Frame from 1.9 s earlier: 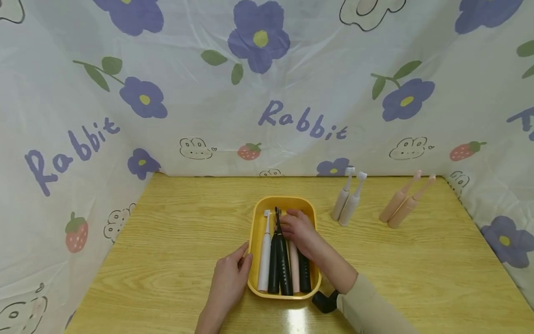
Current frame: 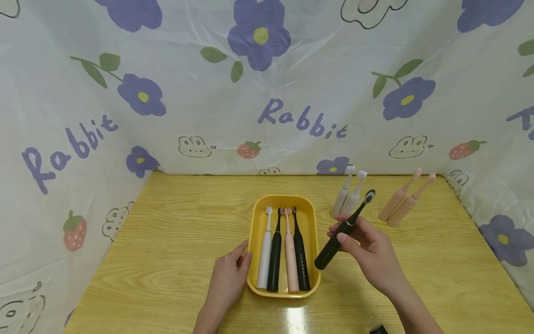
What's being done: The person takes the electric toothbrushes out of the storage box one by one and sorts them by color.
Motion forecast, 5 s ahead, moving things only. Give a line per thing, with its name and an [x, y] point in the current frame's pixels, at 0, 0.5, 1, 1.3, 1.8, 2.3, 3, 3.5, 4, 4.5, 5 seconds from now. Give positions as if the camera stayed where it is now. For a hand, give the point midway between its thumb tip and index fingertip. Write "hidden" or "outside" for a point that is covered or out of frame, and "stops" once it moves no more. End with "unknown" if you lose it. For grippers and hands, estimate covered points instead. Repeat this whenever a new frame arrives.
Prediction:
black electric toothbrush: [340, 236] [360, 247] [354, 258] stops
right hand: [328, 225] [346, 237] [339, 249] [337, 252] [336, 251] [341, 248] [390, 240] [320, 228] [279, 215] [265, 212] [262, 212]

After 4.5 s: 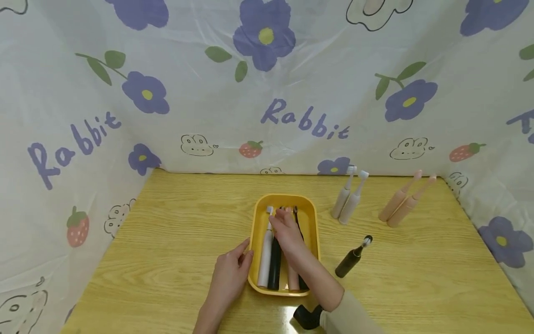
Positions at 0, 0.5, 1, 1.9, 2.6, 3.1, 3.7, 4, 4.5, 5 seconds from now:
white electric toothbrush: [266, 249] [265, 250] [265, 250] [258, 248] [269, 244] [332, 215] [390, 182] [382, 192] [367, 203] [362, 205]
right hand: [267, 211] [264, 211] [257, 219] [250, 244] [261, 240] [318, 220] [374, 183] [369, 192] [355, 203] [351, 206]

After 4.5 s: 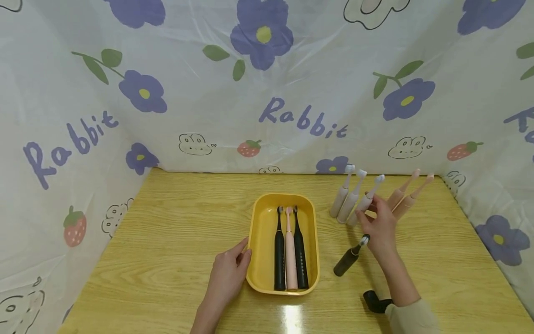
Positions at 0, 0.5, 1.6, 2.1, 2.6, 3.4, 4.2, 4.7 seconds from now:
black electric toothbrush: [279, 251] [279, 251] [279, 251] [279, 251] [279, 251] [274, 251] [269, 250] [264, 248]
right hand: [353, 202] [349, 205] [421, 205] [375, 238] [279, 223] [269, 221] [260, 223] [252, 235]

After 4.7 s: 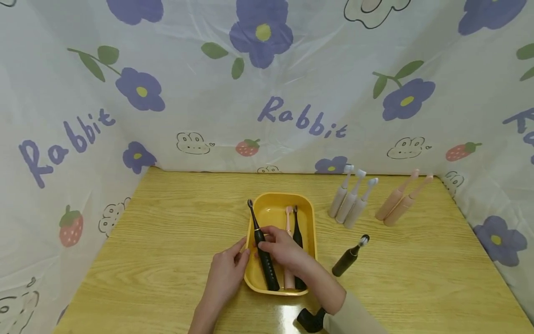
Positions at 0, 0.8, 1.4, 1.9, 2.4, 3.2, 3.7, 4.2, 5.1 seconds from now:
black electric toothbrush: [263, 249] [277, 240] [316, 282] [363, 283] [365, 271] stops
pink electric toothbrush: [289, 273] [289, 273] [289, 273] [289, 273] [289, 273] [289, 273] [289, 273] [289, 273] [288, 258]
right hand: [250, 235] [267, 234] [305, 276] [351, 277] [355, 266] [350, 259] [377, 265] unknown

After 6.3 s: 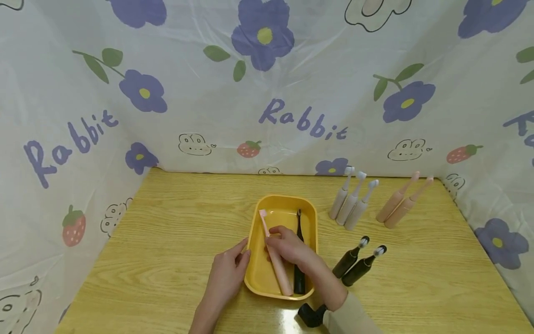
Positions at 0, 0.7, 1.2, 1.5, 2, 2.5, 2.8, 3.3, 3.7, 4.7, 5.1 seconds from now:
pink electric toothbrush: [275, 255] [276, 247] [291, 252] [310, 250] [383, 244] [467, 236] [474, 230] [442, 221] [424, 220] [414, 216] [414, 216]
right hand: [260, 233] [263, 235] [275, 240] [294, 241] [365, 237] [447, 223] [459, 218] [430, 211] [415, 211] [405, 209] [405, 209]

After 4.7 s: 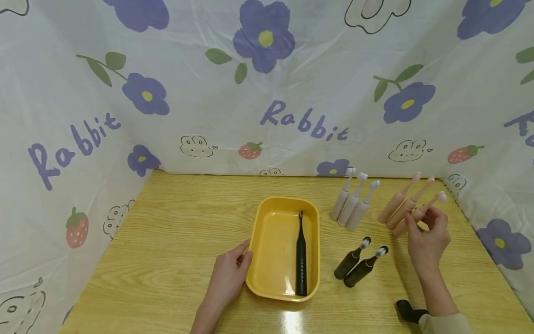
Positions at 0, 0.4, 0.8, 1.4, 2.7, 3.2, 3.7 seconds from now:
black electric toothbrush: [301, 256] [301, 256] [301, 256] [301, 256] [301, 256] [281, 259] [265, 254]
right hand: [406, 209] [406, 209] [426, 209] [477, 236] [286, 223] [276, 230] [265, 241]

